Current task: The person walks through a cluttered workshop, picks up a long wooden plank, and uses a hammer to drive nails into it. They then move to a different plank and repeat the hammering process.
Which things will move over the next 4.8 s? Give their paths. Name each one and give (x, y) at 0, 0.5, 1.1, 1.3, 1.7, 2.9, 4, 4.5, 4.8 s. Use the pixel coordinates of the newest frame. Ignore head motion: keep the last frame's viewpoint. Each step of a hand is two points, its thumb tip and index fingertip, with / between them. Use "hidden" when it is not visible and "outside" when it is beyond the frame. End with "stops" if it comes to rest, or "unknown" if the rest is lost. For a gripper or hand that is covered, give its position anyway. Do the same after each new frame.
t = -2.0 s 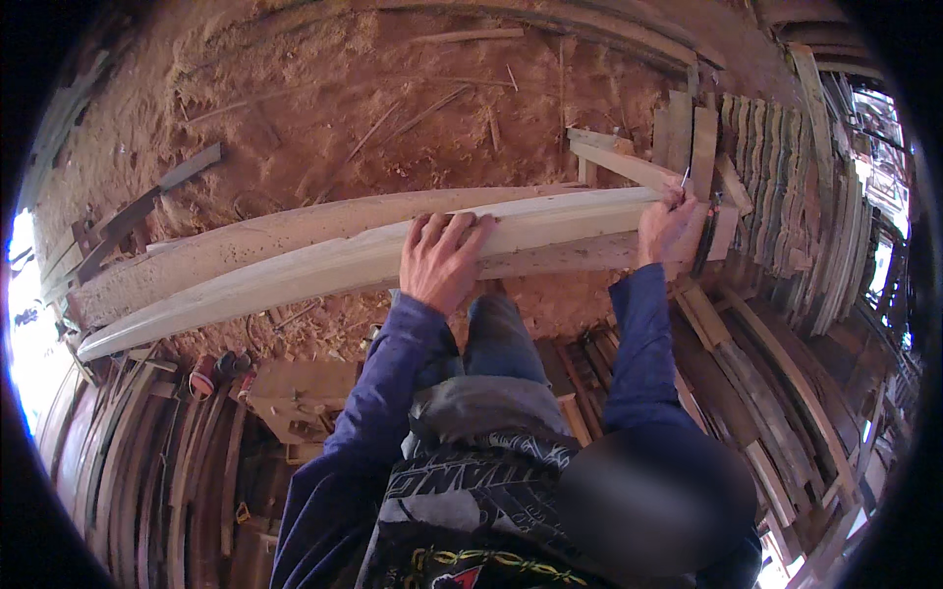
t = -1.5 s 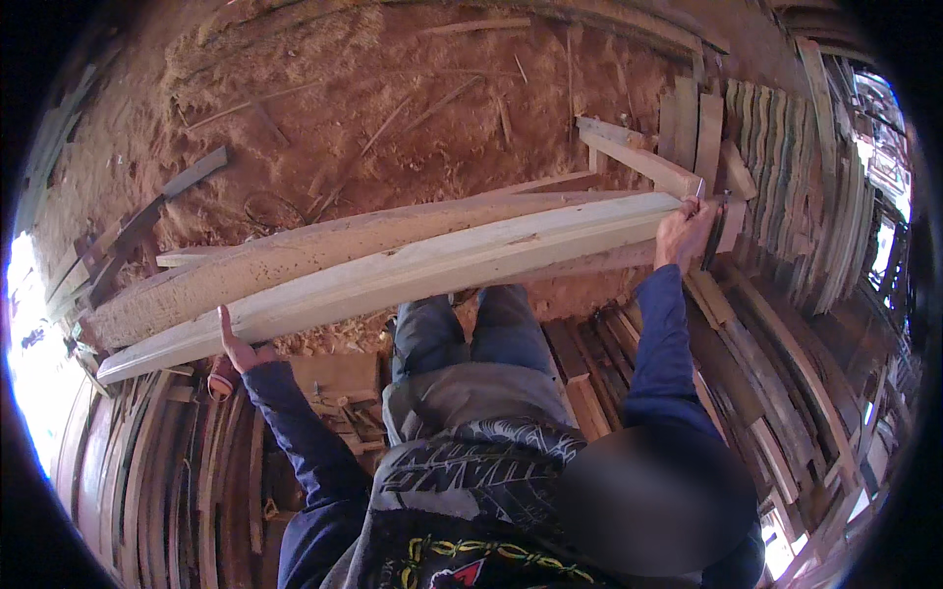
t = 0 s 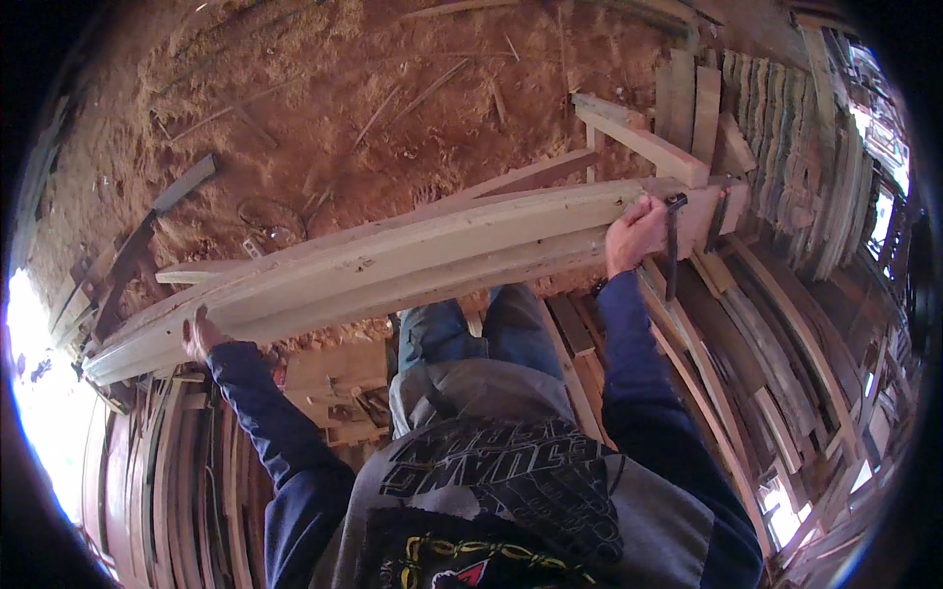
long pale wooden plank: (361, 275) (407, 261) (144, 416) stops
hammer with dark handle: (672, 240) (672, 240) (672, 240) (672, 240) (667, 238) (600, 310) (535, 356) stops
pincers with red and black handles: (718, 216) (718, 216) (718, 216) (718, 216) (718, 216) (604, 320) (537, 360) (531, 347) (531, 355)
small metal nail: (660, 204) (642, 200) hidden hidden hidden hidden hidden hidden (455, 354)
left hand: (202, 303)/(204, 303) (321, 251)/(287, 250) (621, 306)/(640, 283) (625, 320)/(639, 299) (566, 346)/(562, 339) (578, 358)/(583, 348) (532, 365)/(534, 361) (527, 348)/(523, 343) (521, 355)/(523, 349)
right hand: (642, 201)/(648, 202) (634, 205)/(635, 203) (634, 286)/(634, 276) (641, 311)/(640, 299) (664, 258)/(678, 246) (616, 341)/(619, 322) (492, 177)/(496, 175) (473, 257)/(465, 246) (457, 361)/(442, 346)

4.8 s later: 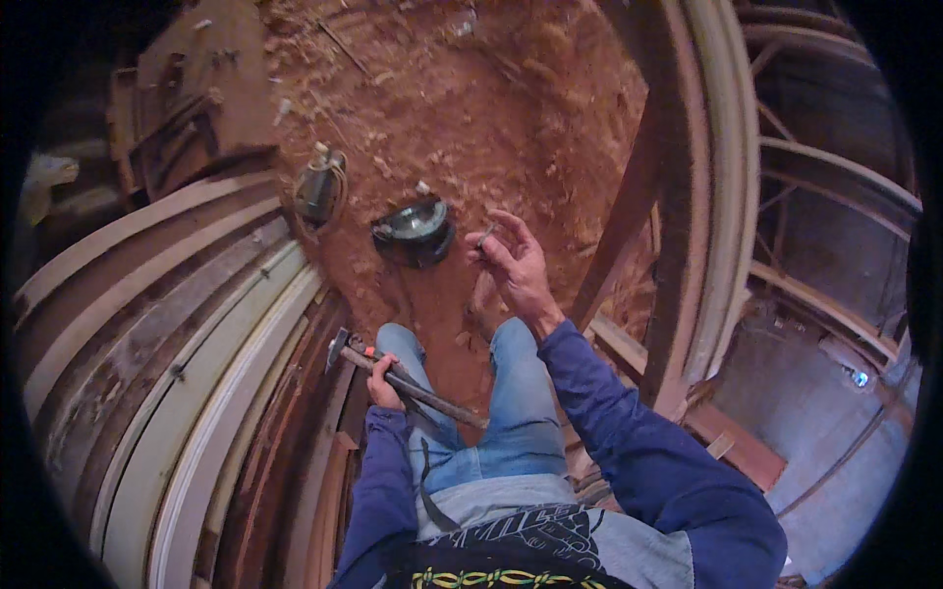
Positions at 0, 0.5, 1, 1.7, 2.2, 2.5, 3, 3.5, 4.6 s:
hammer with dark handle: (402, 383) (325, 396) (307, 273) (262, 29) (168, 38) (193, 14) outside (238, 22) (191, 57)
pincers with red and black handles: (392, 371) (303, 390) (270, 248) (231, 11) (142, 35) (165, 14) outside (226, 22) (180, 57)
small metal nail: (485, 237) (483, 80) hidden outside hidden hidden hidden hidden hidden
left hand: (381, 356)/(387, 356) (281, 365)/(297, 365) (228, 244)/(253, 238) (209, 26)/(231, 25) (140, 48)/(153, 42) (168, 16)/(181, 19) outside (216, 18)/(225, 31) (174, 60)/(173, 79)
right hand: (483, 242)/(488, 212) (476, 114)/(475, 48) unknown

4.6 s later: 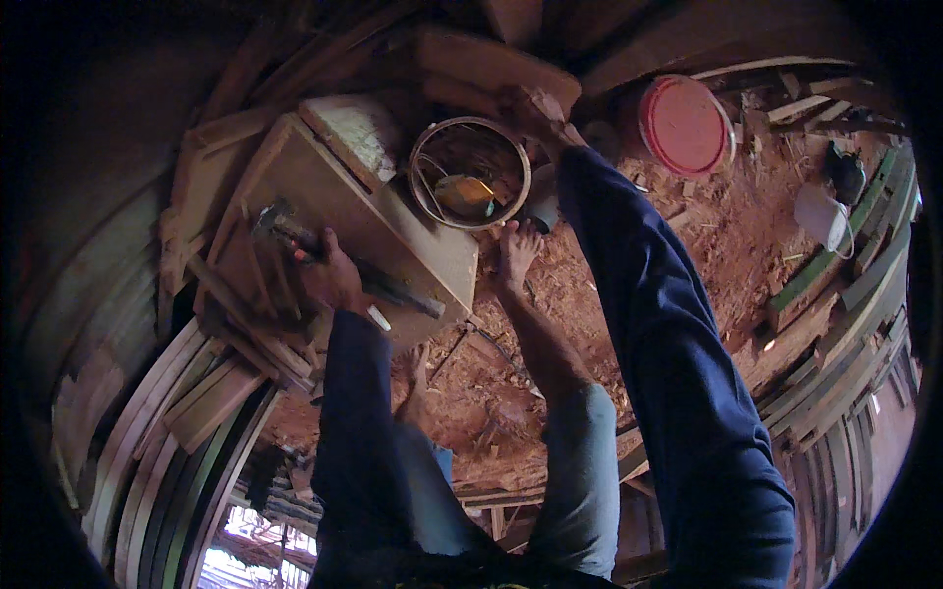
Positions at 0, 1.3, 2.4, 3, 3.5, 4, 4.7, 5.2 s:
hammer with dark handle: (346, 265) (351, 268) hidden outside outside outside (688, 583) outside
pincers with red and black handles: (332, 265) (336, 273) (340, 248) (340, 248) hidden hidden hidden hidden
left hand: (326, 230)/(303, 242) (331, 233)/(316, 235) (320, 287)/(306, 284) outside (482, 541)/(474, 528) (452, 499)/(441, 485) (522, 514)/(515, 497) (735, 541)/(742, 536)
right hand: (501, 107)/(503, 101) (512, 191)/(515, 176) (567, 418)/(565, 410) outside outside outside outside/(671, 578) outside

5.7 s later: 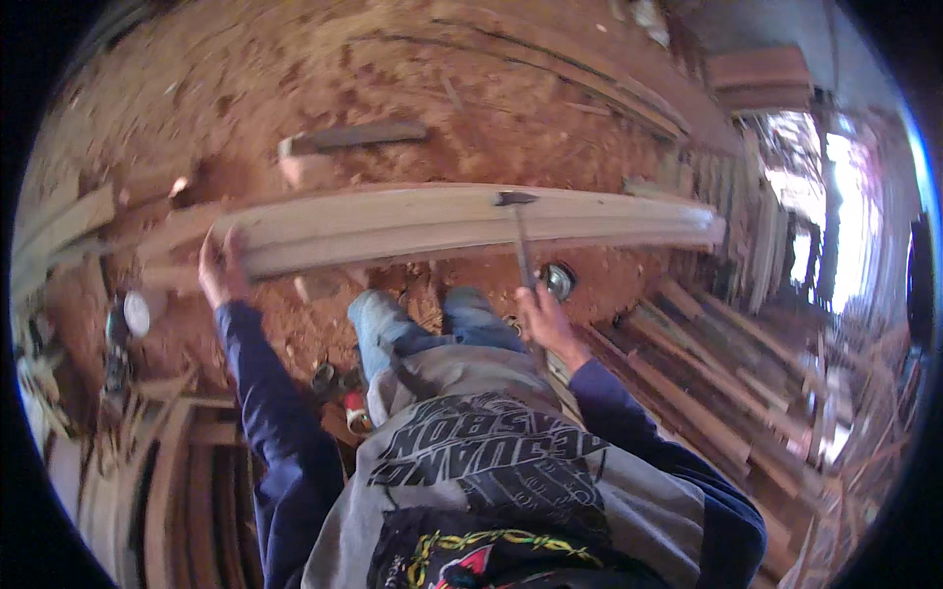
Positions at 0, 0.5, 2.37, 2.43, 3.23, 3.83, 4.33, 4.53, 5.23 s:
long pale wooden plank: (494, 216) (560, 217) (671, 227) (671, 227) (649, 220) (617, 219) (613, 222) (610, 226) (587, 223)
hammer with dark handle: (526, 262) (576, 268) (710, 250) (708, 251) (695, 258) (671, 242) (689, 252) (671, 255) (659, 261)
left hand: (234, 229)/(222, 226) (254, 212)/(230, 207) (597, 227)/(606, 204) (597, 229)/(606, 205) (587, 228)/(591, 201) (589, 229)/(589, 204) (581, 230)/(580, 204) (576, 234)/(582, 207) (583, 229)/(586, 209)
right hand: (524, 291)/(523, 295) (573, 276)/(560, 285) (708, 246)/(703, 249) (709, 245)/(704, 247) (694, 268)/(691, 267) (681, 259)/(674, 245) (697, 265)/(693, 254) (685, 268)/(679, 255) (674, 274)/(669, 264)

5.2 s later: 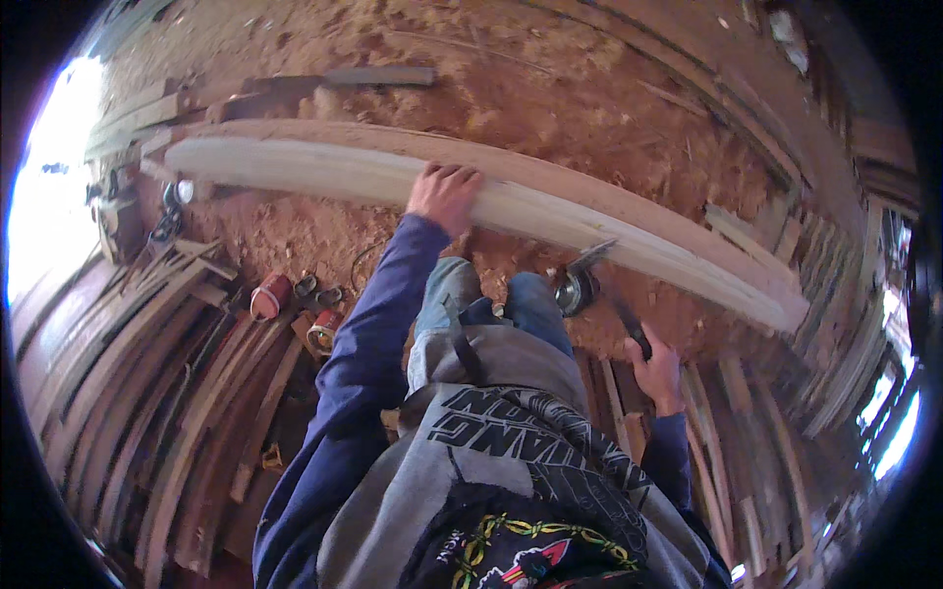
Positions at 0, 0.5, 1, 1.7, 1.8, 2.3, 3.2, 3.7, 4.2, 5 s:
long pale wooden plank: (486, 199) (429, 178) (369, 157) (373, 138) (379, 132) (394, 175) (684, 256) (671, 251) (621, 218) (601, 200)
hammer with dark handle: (620, 306) (622, 275) (462, 184) (193, 142) (210, 140) (504, 222) (717, 354) (711, 337) (731, 352) (712, 348)
left hand: (467, 204)/(480, 176) (454, 197)/(460, 162) (439, 200)/(388, 176) (471, 163)/(431, 156) (468, 165)/(431, 159) (362, 213)/(339, 200) (639, 265)/(653, 223) (599, 264)/(640, 223) (524, 224)/(567, 165) (521, 207)/(552, 163)
right hand: (630, 338)/(642, 320) (628, 311)/(645, 287) (488, 216)/(502, 184) (196, 154)/(214, 135) (217, 150)/(233, 129) (519, 258)/(531, 226) (703, 366)/(704, 360) (696, 345)/(696, 343) (727, 351)/(720, 348) (697, 358)/(696, 350)

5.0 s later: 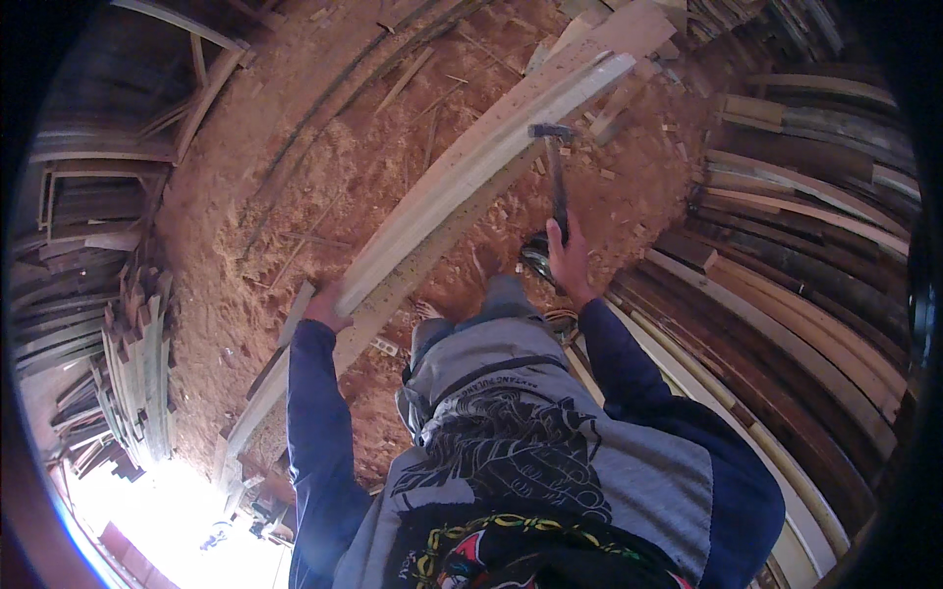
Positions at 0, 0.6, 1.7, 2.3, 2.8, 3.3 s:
long pale wooden plank: (395, 243) (407, 235) (384, 257) (360, 283) (360, 303) (328, 340)
hammer with dark handle: (558, 191) (548, 167) (519, 183) (474, 225) (516, 194) (422, 262)
left hand: (352, 322)/(338, 283) (346, 288)/(327, 282) (370, 291)/(334, 271) (357, 325)/(311, 295) (352, 312)/(332, 290) (349, 374)/(335, 373)
right hand: (551, 220)/(556, 210) (542, 201)/(547, 189) (540, 207)/(548, 193) (491, 241)/(500, 220) (538, 213)/(537, 188) (441, 276)/(436, 245)

